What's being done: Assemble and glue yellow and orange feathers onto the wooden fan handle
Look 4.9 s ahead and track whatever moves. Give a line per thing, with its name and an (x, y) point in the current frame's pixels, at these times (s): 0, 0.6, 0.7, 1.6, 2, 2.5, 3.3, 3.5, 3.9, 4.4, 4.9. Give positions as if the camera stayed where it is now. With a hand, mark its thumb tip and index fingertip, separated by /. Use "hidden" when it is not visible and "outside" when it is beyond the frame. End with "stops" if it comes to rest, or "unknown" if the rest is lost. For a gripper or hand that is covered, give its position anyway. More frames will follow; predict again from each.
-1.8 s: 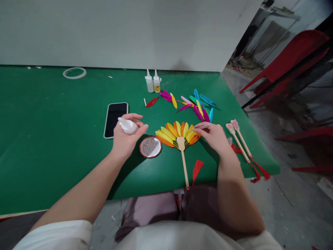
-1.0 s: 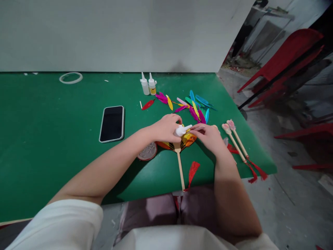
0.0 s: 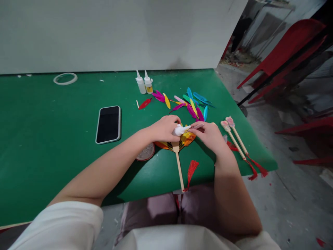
white glue bottle with nozzle: (180, 131) (179, 130) (179, 130) (180, 131) (180, 131) (180, 132) (178, 129) (172, 123) (140, 131) (117, 132) (118, 133)
pink tweezers: (198, 126) (198, 127) (198, 127) (199, 126) (199, 127) (199, 127) (201, 125) (202, 123) (199, 124) (205, 121) (204, 120)
left hand: (179, 138)/(178, 134) (178, 138)/(179, 134) (179, 138)/(179, 134) (179, 139)/(179, 135) (179, 138)/(180, 133) (178, 139)/(179, 135) (177, 137)/(178, 134) (178, 132)/(182, 127) (157, 138)/(155, 133) (139, 135)/(133, 135) (139, 137)/(135, 134)
right hand: (190, 130)/(188, 129) (190, 130)/(188, 129) (190, 130)/(188, 129) (190, 129)/(188, 130) (190, 130)/(189, 131) (190, 130)/(188, 131) (193, 127)/(191, 127) (194, 125)/(193, 126) (191, 125)/(190, 126) (197, 121)/(196, 119) (198, 118)/(197, 116)

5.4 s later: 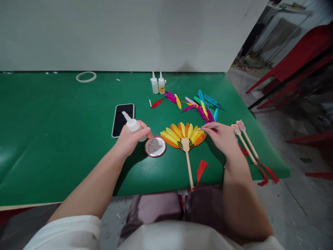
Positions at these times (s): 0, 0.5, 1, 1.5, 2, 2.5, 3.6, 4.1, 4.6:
white glue bottle with nozzle: (134, 126) (135, 127) (136, 128) (136, 128) (181, 132) (190, 130) stops
left hand: (151, 129)/(147, 132) (151, 130)/(148, 133) (153, 131)/(149, 135) (153, 133)/(149, 135) (184, 142)/(185, 139) (190, 139)/(187, 137) (190, 141)/(186, 138) (189, 140)/(186, 138) (189, 140)/(189, 137)

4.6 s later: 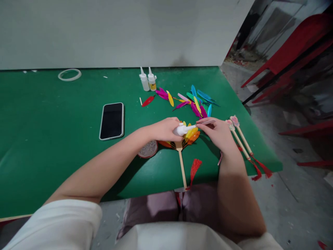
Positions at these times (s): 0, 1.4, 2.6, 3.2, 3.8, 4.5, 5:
white glue bottle with nozzle: (182, 130) (116, 129) (115, 125) (118, 129) (124, 140) (118, 138) (113, 124)
pink tweezers: (207, 122) (198, 128) hidden (167, 137) (166, 142) (172, 138) (172, 145)
left hand: (181, 139)/(181, 136) (136, 128)/(133, 129) (135, 127)/(128, 127) (137, 133)/(137, 131) (140, 151)/(149, 141) (137, 149)/(138, 146) (133, 124)/(129, 126)
right hand: (198, 125)/(197, 125) (195, 131)/(188, 131) unknown

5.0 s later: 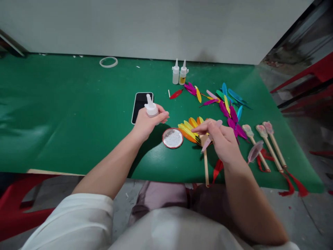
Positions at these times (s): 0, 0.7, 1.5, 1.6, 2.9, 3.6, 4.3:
white glue bottle with nozzle: (151, 110) (153, 110) (160, 115) (160, 115) (166, 121) (167, 122) (171, 132)
pink tweezers: (210, 138) (185, 141) (182, 142) (182, 142) (194, 131) (235, 120) (217, 134)
left hand: (169, 113)/(163, 114) (168, 112)/(163, 115) (171, 117)/(163, 119) (171, 117)/(163, 119) (178, 129)/(177, 127) (178, 131)/(178, 126) (180, 134)/(178, 131)
right hand: (208, 122)/(194, 132) (177, 142)/(171, 140) (175, 143)/(170, 142) (175, 143)/(170, 142) (187, 132)/(184, 130) (230, 119)/(228, 115) (205, 136)/(204, 130)

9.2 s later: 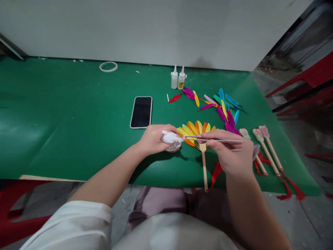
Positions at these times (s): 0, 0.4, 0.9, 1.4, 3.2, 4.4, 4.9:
white glue bottle with nozzle: (170, 138) (170, 138) (172, 138) (173, 138) (168, 135) (164, 120) (165, 121)
pink tweezers: (215, 140) (217, 138) (223, 137) (231, 137) hidden (226, 132) (225, 132)
left hand: (176, 139)/(178, 135) (175, 139)/(178, 135) (176, 141)/(178, 136) (176, 140)/(177, 136) (181, 140)/(184, 141) (174, 128)/(175, 122) (175, 130)/(176, 124)
right hand: (205, 140)/(204, 136) (210, 139)/(209, 134) (216, 137)/(214, 132) (223, 135)/(220, 132) unknown

